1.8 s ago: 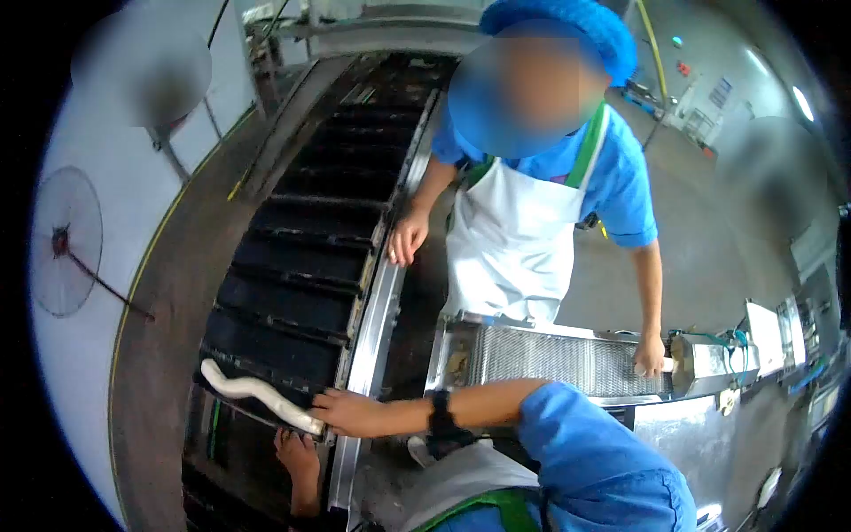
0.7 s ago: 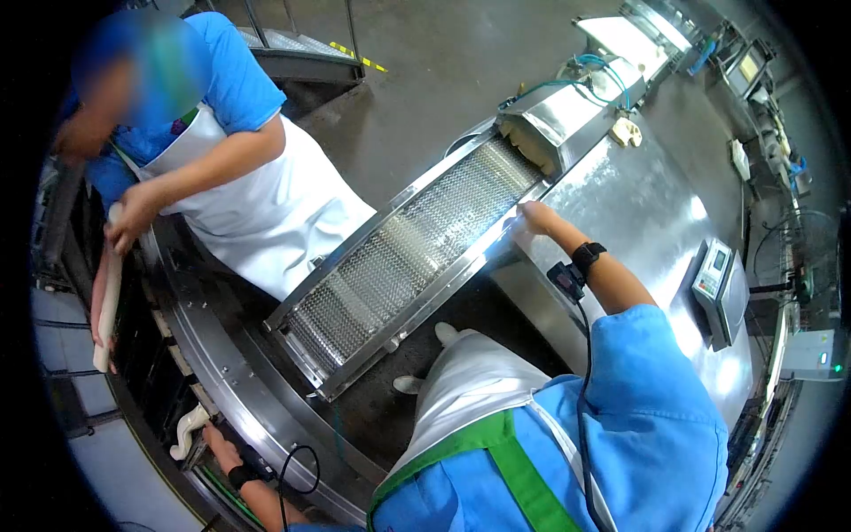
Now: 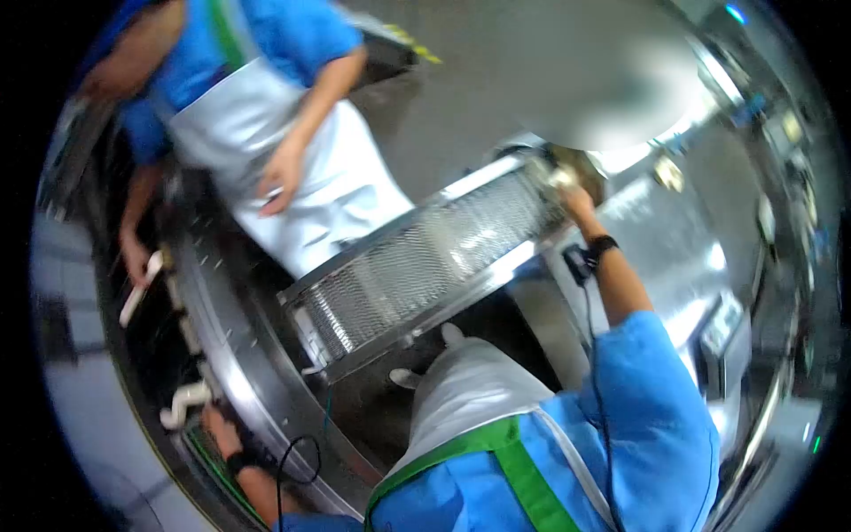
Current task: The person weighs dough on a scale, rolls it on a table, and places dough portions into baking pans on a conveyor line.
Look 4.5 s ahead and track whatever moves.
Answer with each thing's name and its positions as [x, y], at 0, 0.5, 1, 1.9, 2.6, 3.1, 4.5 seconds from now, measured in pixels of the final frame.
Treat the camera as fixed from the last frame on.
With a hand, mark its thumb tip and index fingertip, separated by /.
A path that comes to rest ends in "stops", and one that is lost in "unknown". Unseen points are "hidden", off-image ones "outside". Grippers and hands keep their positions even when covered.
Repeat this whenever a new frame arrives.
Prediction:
white dough log: [185, 399] [185, 399] [185, 399] [185, 399] [180, 432] [184, 439] [184, 439]
white dough log: [564, 177] [571, 186] [214, 244] [169, 386] [164, 400] stops
black five-slot baking pan: [162, 339] [168, 354] [163, 367] [157, 370] [155, 351] [162, 336] [153, 348]
left hand: [205, 404]/[208, 398] [212, 418]/[215, 423] [217, 422]/[222, 428] [216, 425]/[220, 432] [216, 425]/[215, 420] [211, 427]/[218, 429] [203, 441]/[214, 450]
right hand: [552, 190]/[562, 191] [579, 201]/[574, 183] [250, 204]/[259, 177] [186, 366]/[180, 361] [201, 440]/[197, 427] [349, 247]/[357, 240] [534, 153]/[539, 159]

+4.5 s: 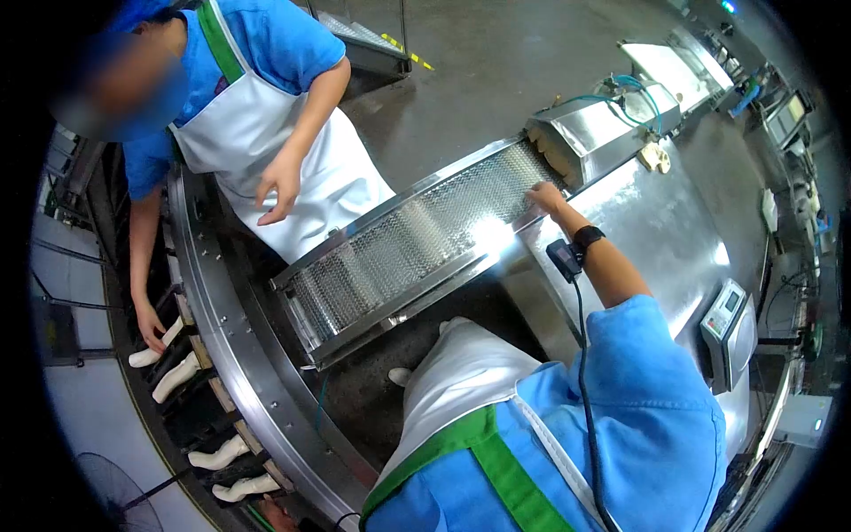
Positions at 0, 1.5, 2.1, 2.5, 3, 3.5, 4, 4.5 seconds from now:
white dough log: hidden [535, 206] [234, 320] [175, 400] [227, 412] [245, 437] outside outside
black five-slot baking pan: [197, 415] [208, 407] [203, 403] [219, 411] [234, 410] [246, 431] outside outside
left hand: [259, 490]/[269, 495] [258, 453]/[235, 447] [244, 444]/[229, 436] [246, 473]/[231, 467] [221, 437]/[209, 421] [214, 447]/[212, 440] [189, 327]/[177, 314] [217, 330]/[192, 314]
right hand: [525, 194]/[530, 197] [535, 221]/[536, 214] [317, 302]/[304, 260] [175, 429]/[172, 408] [220, 367]/[223, 366] [250, 281]/[255, 283] [369, 200]/[374, 205] [498, 199]/[496, 200]

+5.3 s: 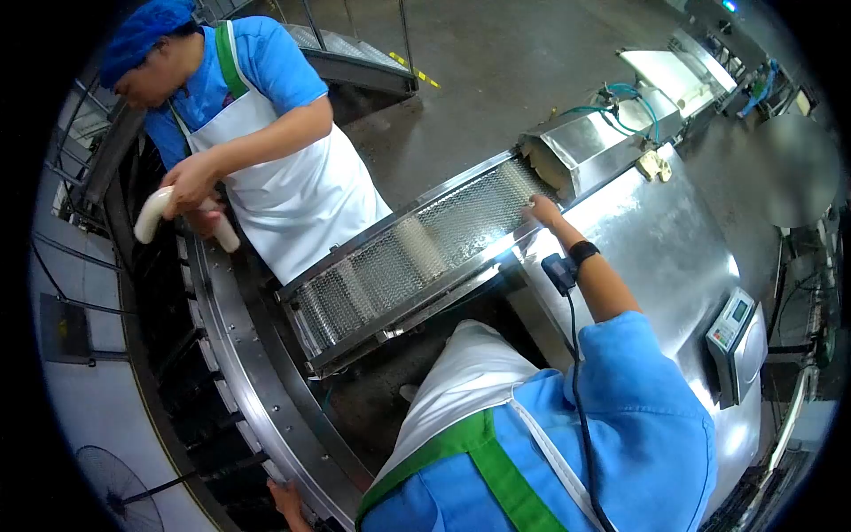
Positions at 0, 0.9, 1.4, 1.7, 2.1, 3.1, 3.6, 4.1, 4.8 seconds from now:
white dough log: hidden [518, 200] [477, 230] [219, 361] [197, 461] [218, 427] [207, 416] stops
black five-slot baking pan: hidden [172, 359] [185, 388] [194, 416] [198, 414] [199, 393] [197, 370] [186, 353] [178, 342]
left hand: [291, 483]/[265, 476] [268, 446]/[243, 443] [242, 430]/[231, 434] [242, 454]/[234, 457] [252, 450]/[249, 450] [257, 425]/[244, 428] [247, 410]/[238, 414] [232, 406]/[227, 414] [220, 402]/[220, 411]
right hand: [518, 211]/[529, 202] [522, 183]/[525, 191] [495, 203]/[484, 206] [256, 366]/[259, 323] [219, 451]/[214, 441] [238, 417]/[225, 415] [264, 395]/[244, 389] [449, 289]/[454, 269] [505, 245]/[513, 232]

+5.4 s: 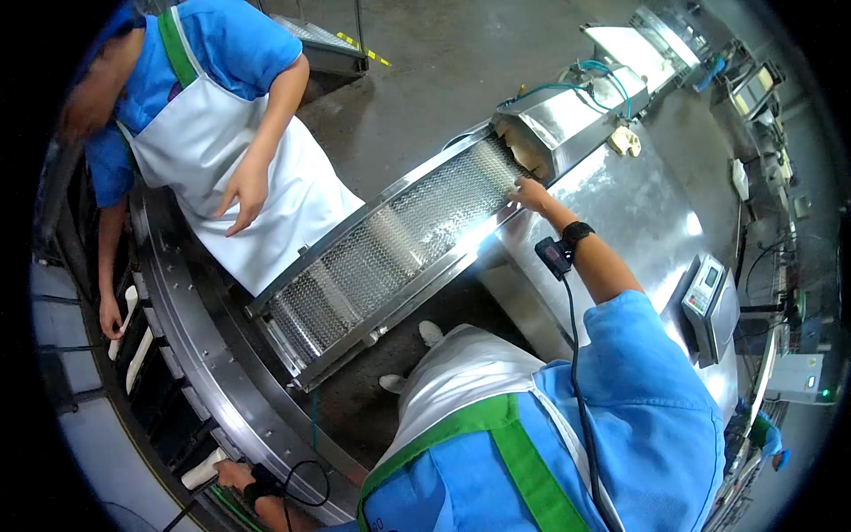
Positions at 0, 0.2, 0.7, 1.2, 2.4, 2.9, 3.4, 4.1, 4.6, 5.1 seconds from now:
white dough log: hidden [514, 162] [525, 176] [388, 178] [167, 454] [164, 460] [172, 447] stops
black five-slot baking pan: [166, 399] [164, 408] [152, 397] [155, 430] [158, 437] [160, 434] [156, 434] [153, 406] [153, 394] [147, 400]
left hand: [210, 459]/[228, 470] [213, 476]/[225, 486] [203, 459]/[204, 462] [202, 461]/[198, 462] [211, 456]/[198, 457] [220, 457]/[205, 456] [219, 461]/[205, 457] [213, 457]/[205, 449] [209, 457]/[204, 453] [210, 466]/[206, 461]
right hand: [506, 196]/[515, 189] [506, 185]/[518, 184] [519, 184]/[517, 179] [440, 157]/[428, 151] [187, 424]/[186, 416] [168, 462]/[159, 456] [180, 440]/[170, 434] [310, 355]/[298, 341] [508, 205]/[517, 197] [516, 188]/[518, 186]

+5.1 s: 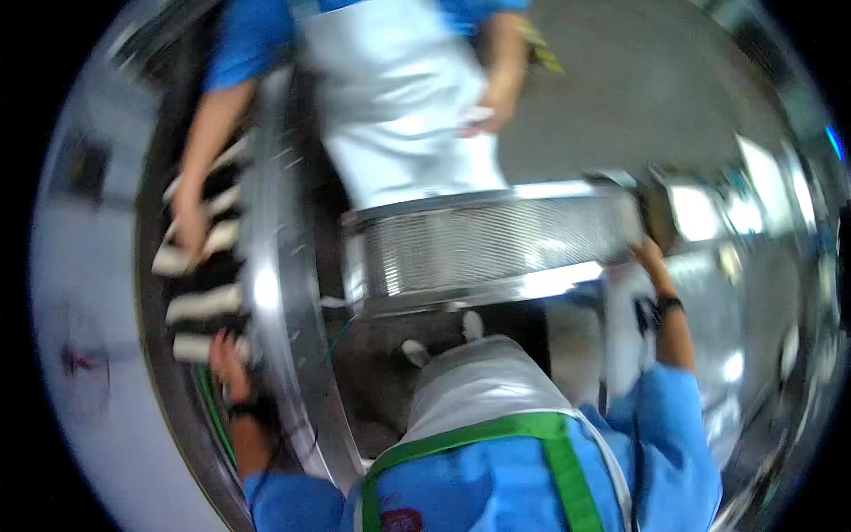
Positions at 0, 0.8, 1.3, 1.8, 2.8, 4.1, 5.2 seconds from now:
white dough log: [206, 348] [206, 348] [202, 371] [241, 476] [184, 454] [184, 454] hidden
white dough log: [205, 305] [205, 305] [205, 305] [215, 429] [189, 436] [189, 436] hidden
black five-slot baking pan: [202, 253] [193, 264] [209, 276] [220, 395] outside stops
white dough log: hidden [614, 219] [614, 219] [614, 219] [614, 219] [401, 229] [494, 183]
black five-slot baking pan: hidden [216, 98] [216, 98] [216, 98] [209, 90] [189, 235] [224, 411]
left hand: [229, 339]/[227, 332] [235, 341]/[223, 337] [231, 382]/[217, 371] [199, 423]/[192, 418] [242, 126]/[245, 117] [216, 206]/[216, 201] [243, 407]/[248, 408]
right hand: [630, 243]/[632, 242] [642, 226]/[645, 227] [633, 216]/[639, 220] [631, 223]/[640, 219] [620, 276]/[628, 267] [430, 232]/[427, 211] [497, 190]/[495, 178]

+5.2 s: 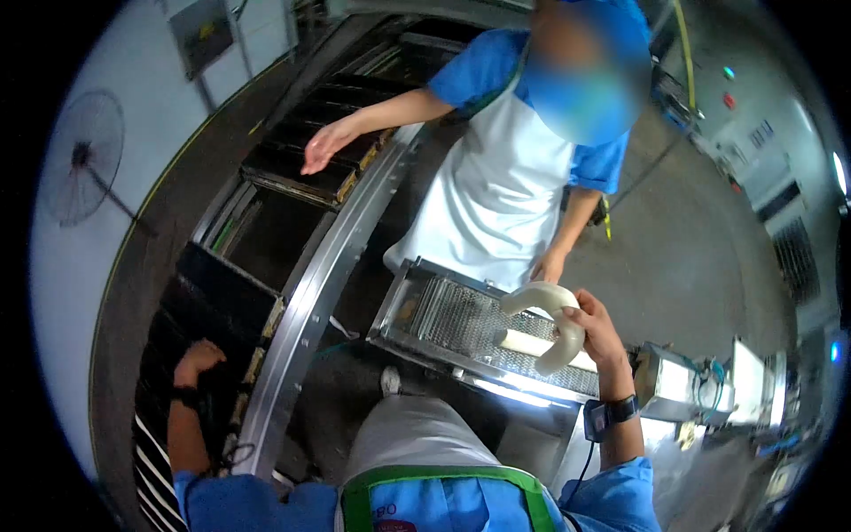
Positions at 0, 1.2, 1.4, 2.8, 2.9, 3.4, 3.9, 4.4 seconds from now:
white dough log: [558, 303] [266, 222] [267, 220] [284, 184] stops
black five-slot baking pan: [206, 346] [170, 392] [170, 392] hidden hidden hidden hidden hidden
black five-slot baking pan: [326, 140] [252, 246] [258, 229] [286, 200] [281, 204] [257, 222] [260, 215] [291, 202]
white dough log: hidden hidden [554, 355] [554, 352] [548, 342] [272, 187] [238, 260] [238, 260]
left hand: [221, 355]/[223, 360] [248, 327]/[245, 319] [257, 350]/[258, 321] [270, 295]/[269, 276] [260, 293]/[260, 281] [230, 285]/[241, 287] [235, 282]/[241, 279] [253, 264]/[260, 265]
right hand: [565, 308]/[562, 301] [290, 251]/[287, 242] [298, 244]/[298, 238] [586, 366]/[588, 356] [566, 350]/[567, 339] [237, 218]/[249, 204] [307, 263]/[313, 269] [505, 351]/[499, 354]

